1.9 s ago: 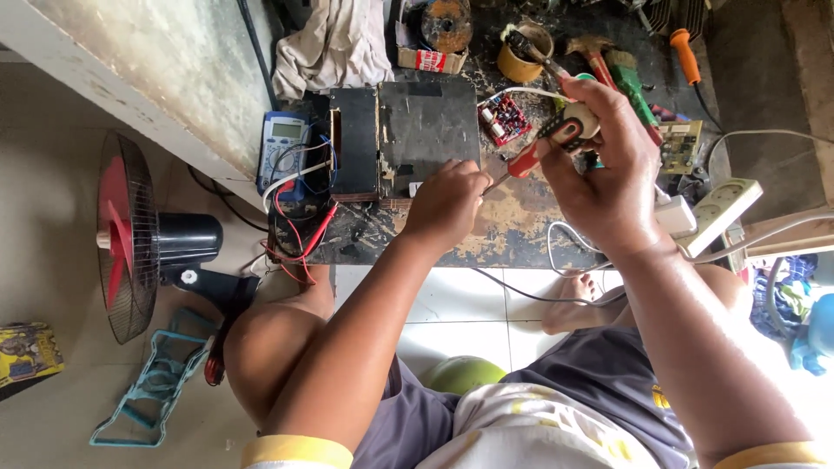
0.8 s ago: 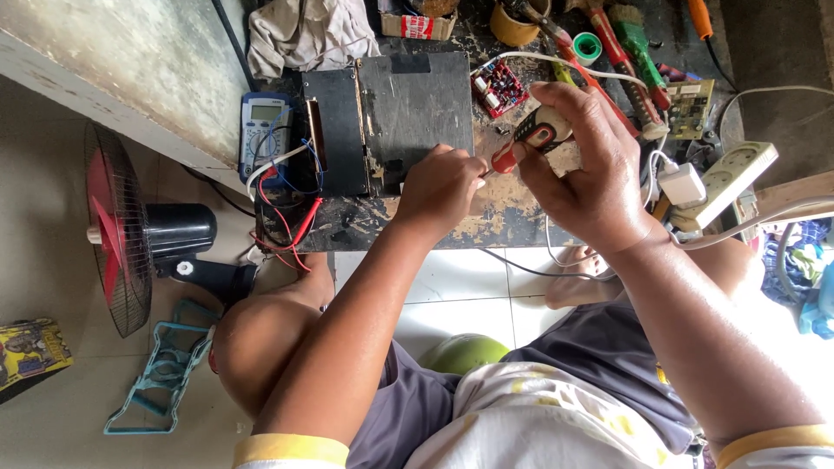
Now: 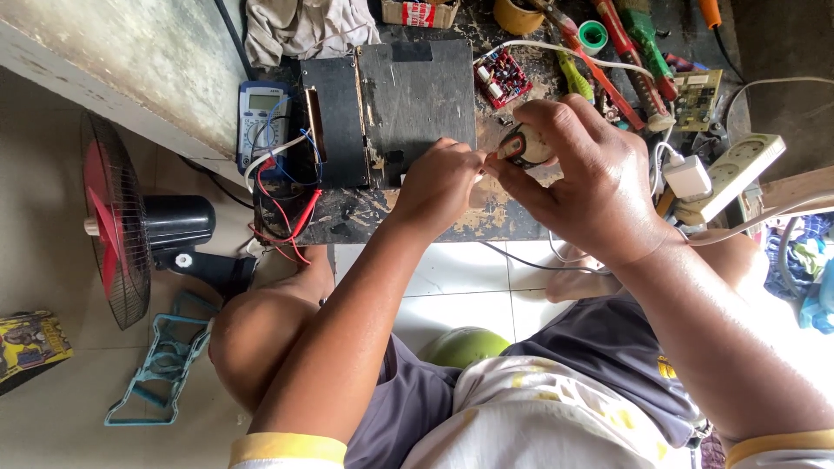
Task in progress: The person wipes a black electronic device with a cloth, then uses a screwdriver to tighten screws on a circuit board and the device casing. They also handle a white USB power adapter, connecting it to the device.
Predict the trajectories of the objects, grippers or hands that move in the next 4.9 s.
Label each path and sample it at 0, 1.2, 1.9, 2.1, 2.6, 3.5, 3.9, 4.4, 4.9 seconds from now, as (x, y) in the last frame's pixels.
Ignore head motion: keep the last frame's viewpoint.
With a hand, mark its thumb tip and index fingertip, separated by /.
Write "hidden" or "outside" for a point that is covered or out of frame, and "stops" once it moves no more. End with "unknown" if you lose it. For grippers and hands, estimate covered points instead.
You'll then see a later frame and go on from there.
screwdriver with stars-and-stripes handle: (515, 147) (521, 173) (515, 180) (521, 171) (519, 169) (542, 176) (619, 90) (622, 79) (603, 77)
black box-shaped electronic device: (388, 115) (389, 115) (391, 114) (389, 114) (388, 116) (391, 114) (394, 112) (409, 100) (412, 76)
left hand: (470, 171)/(469, 182) (469, 174)/(468, 174) (475, 170)/(468, 173) (472, 170)/(471, 168) (474, 170)/(473, 168) (472, 175)/(475, 167) (480, 164)/(475, 170) (501, 134)/(490, 136) (506, 117)/(496, 118)
right hand: (490, 156)/(518, 115) (514, 166)/(528, 161) (520, 185)/(501, 160) (510, 173)/(520, 155) (504, 185)/(520, 149) (529, 177)/(524, 159) (631, 95)/(641, 61) (639, 71)/(655, 40) (606, 94)/(634, 50)

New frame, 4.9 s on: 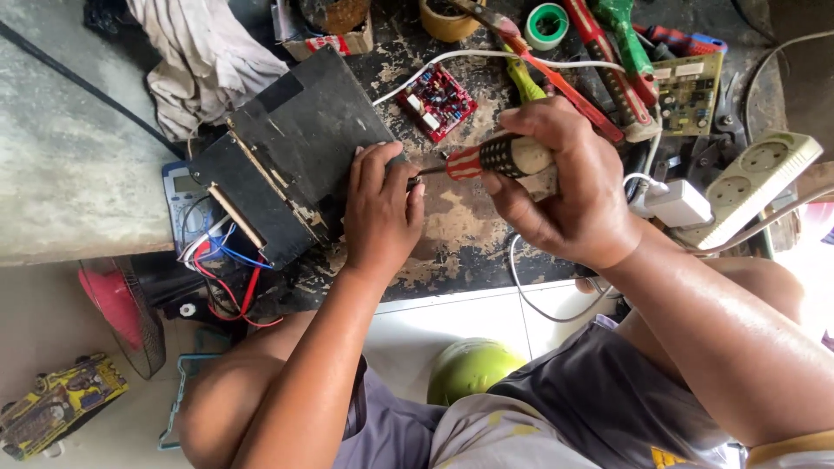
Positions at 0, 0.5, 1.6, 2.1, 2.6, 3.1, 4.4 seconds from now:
screwdriver with stars-and-stripes handle: (485, 159) (471, 174) (416, 191) (436, 190) (441, 183) (423, 193) (426, 183)
right hand: (495, 176)/(517, 123) (490, 188)/(510, 134) (435, 207)/(427, 144) (456, 214)/(452, 144) (444, 213)/(469, 135) (447, 210)/(438, 165) (457, 197)/(432, 166)

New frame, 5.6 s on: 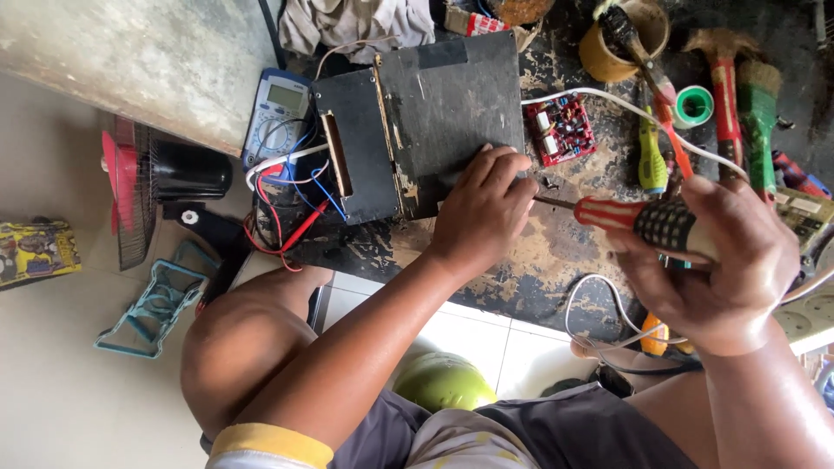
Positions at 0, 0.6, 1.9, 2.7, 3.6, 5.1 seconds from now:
screwdriver with stars-and-stripes handle: (636, 220) (679, 221) (767, 234) (671, 264) (666, 248) (628, 255)
black box-shaped electronic device: (421, 128) (424, 126) (433, 132) (445, 140) (440, 147) (439, 170)
left hand: (524, 192)/(523, 193) (532, 194)/(529, 186) (503, 194)/(526, 178) (536, 203)/(535, 190) (553, 204)/(536, 199) (553, 206)/(548, 198)
right hand: (623, 245)/(695, 189) (696, 252)/(761, 208) (738, 252)/(783, 199) (666, 275)/(713, 227) (638, 258)/(710, 212) (629, 256)/(645, 231)

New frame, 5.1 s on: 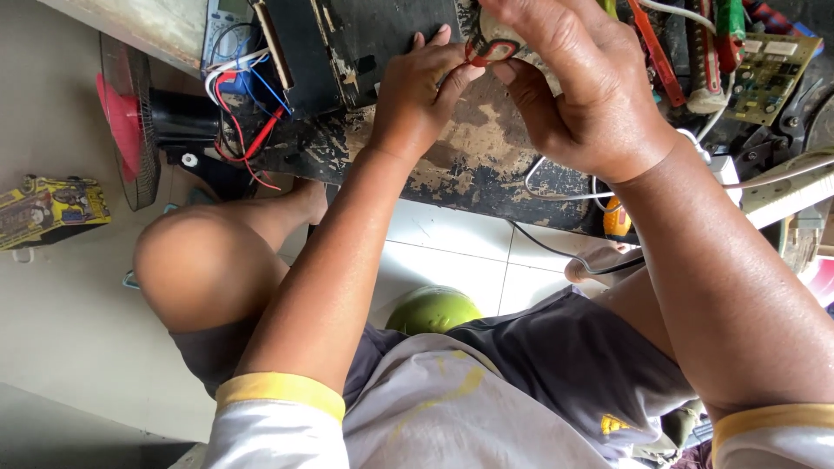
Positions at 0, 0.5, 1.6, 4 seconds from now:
screwdriver with stars-and-stripes handle: (493, 47) (499, 49) (503, 43) (568, 25)
left hand: (476, 64)/(480, 67) (472, 63)/(471, 75) (460, 70)/(458, 64) (463, 77)/(458, 53)
right hand: (501, 55)/(493, 3) (499, 58)/(500, 4) (495, 59)/outside (571, 27)/(583, 4)

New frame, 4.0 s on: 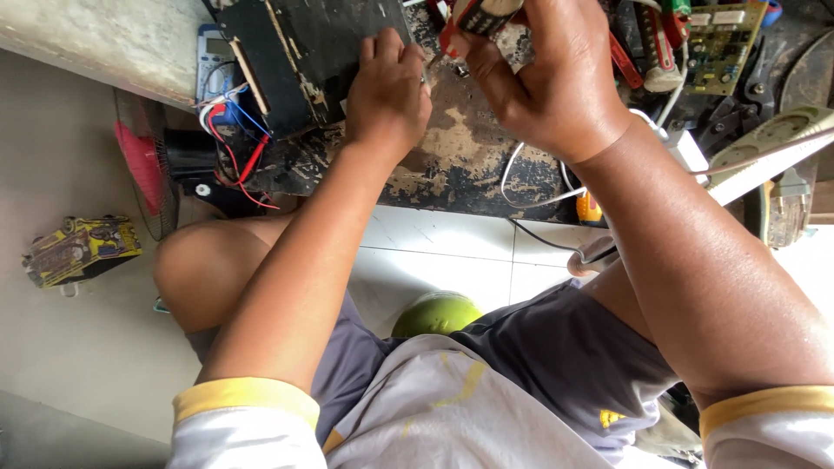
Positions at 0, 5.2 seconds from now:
left hand: (424, 85)/(415, 63) (309, 136)/(317, 111)

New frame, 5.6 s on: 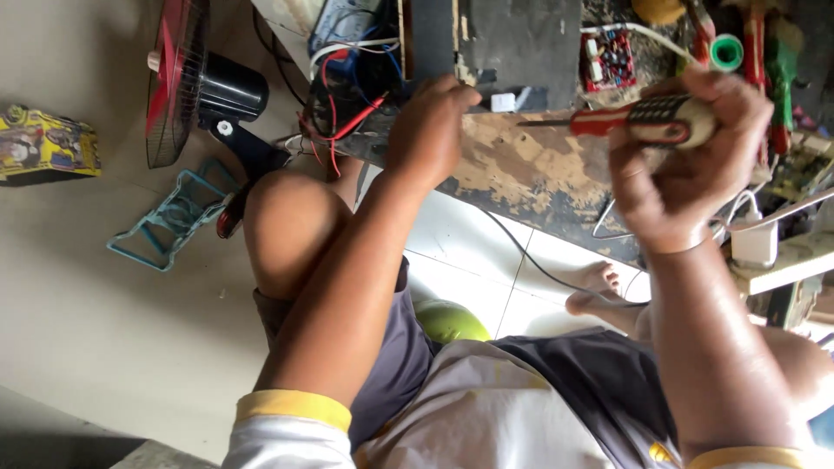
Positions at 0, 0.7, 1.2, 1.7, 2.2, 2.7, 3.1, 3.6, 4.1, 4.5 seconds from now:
screwdriver with stars-and-stripes handle: (623, 122) (493, 103) (507, 120) (706, 119) (707, 94) (694, 96) (671, 102) (642, 110) stops
black box-shaped electronic device: (493, 39) (475, 31) (476, 29) (485, 30) (489, 31) (523, 30) (517, 44) (504, 52) (509, 56) (510, 57)
left hand: (442, 116)/(476, 92) (435, 86)/(454, 101) (426, 82)/(451, 73) (477, 96)/(472, 80) (500, 113)/(495, 97) (522, 101)/(523, 80) (521, 124)/(521, 101) (515, 142)/(518, 119) (506, 141)/(514, 124) (503, 139)/(514, 122)
right hand: (631, 128)/(696, 87) (499, 107)/(524, 63) (512, 117)/(533, 72) (727, 106)/(765, 54) (692, 90)/(732, 30) (682, 99)/(723, 34) (631, 76)/(636, 53) (545, 111)/(548, 114) (545, 127)/(544, 129) (550, 133)/(544, 132)

